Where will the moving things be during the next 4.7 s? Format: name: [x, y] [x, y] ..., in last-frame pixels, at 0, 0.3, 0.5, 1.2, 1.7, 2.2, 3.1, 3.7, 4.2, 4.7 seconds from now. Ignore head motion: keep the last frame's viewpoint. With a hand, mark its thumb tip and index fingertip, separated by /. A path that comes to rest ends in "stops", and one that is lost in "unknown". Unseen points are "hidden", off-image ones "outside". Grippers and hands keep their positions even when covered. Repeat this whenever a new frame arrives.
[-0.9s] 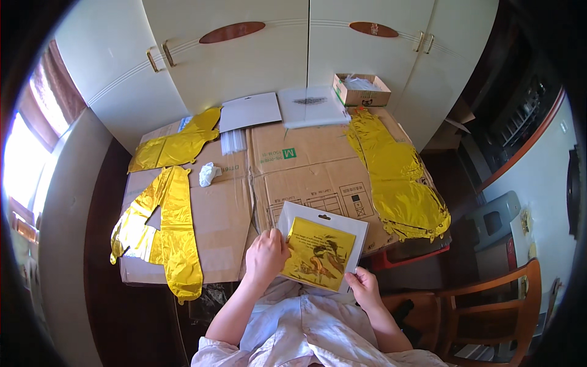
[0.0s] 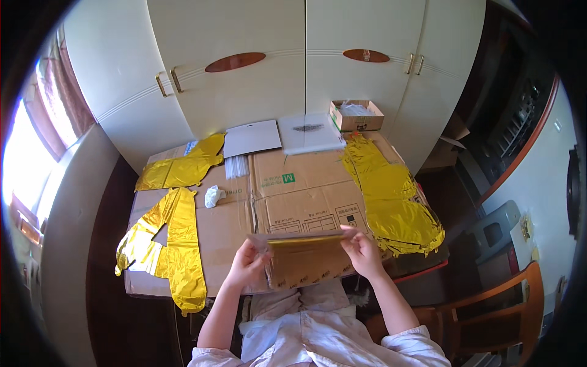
left hand: [268, 255]/[267, 241] [271, 253]/[269, 240] [274, 254]/[272, 241] [305, 254]/[296, 232] [307, 261]/[285, 232] [299, 273]/[284, 243] [230, 304]/[234, 305] [203, 319]/[207, 318] [192, 315]/[196, 311] [199, 316]/[201, 311]
right hand: [342, 240]/[344, 234] [340, 237]/[341, 233] [341, 238]/[337, 235] [314, 245]/[308, 232] [317, 247]/[312, 233] [329, 255]/[323, 234] [283, 312]/[276, 297] [285, 321]/[277, 318] [304, 319]/[296, 315] [340, 320]/[332, 311]

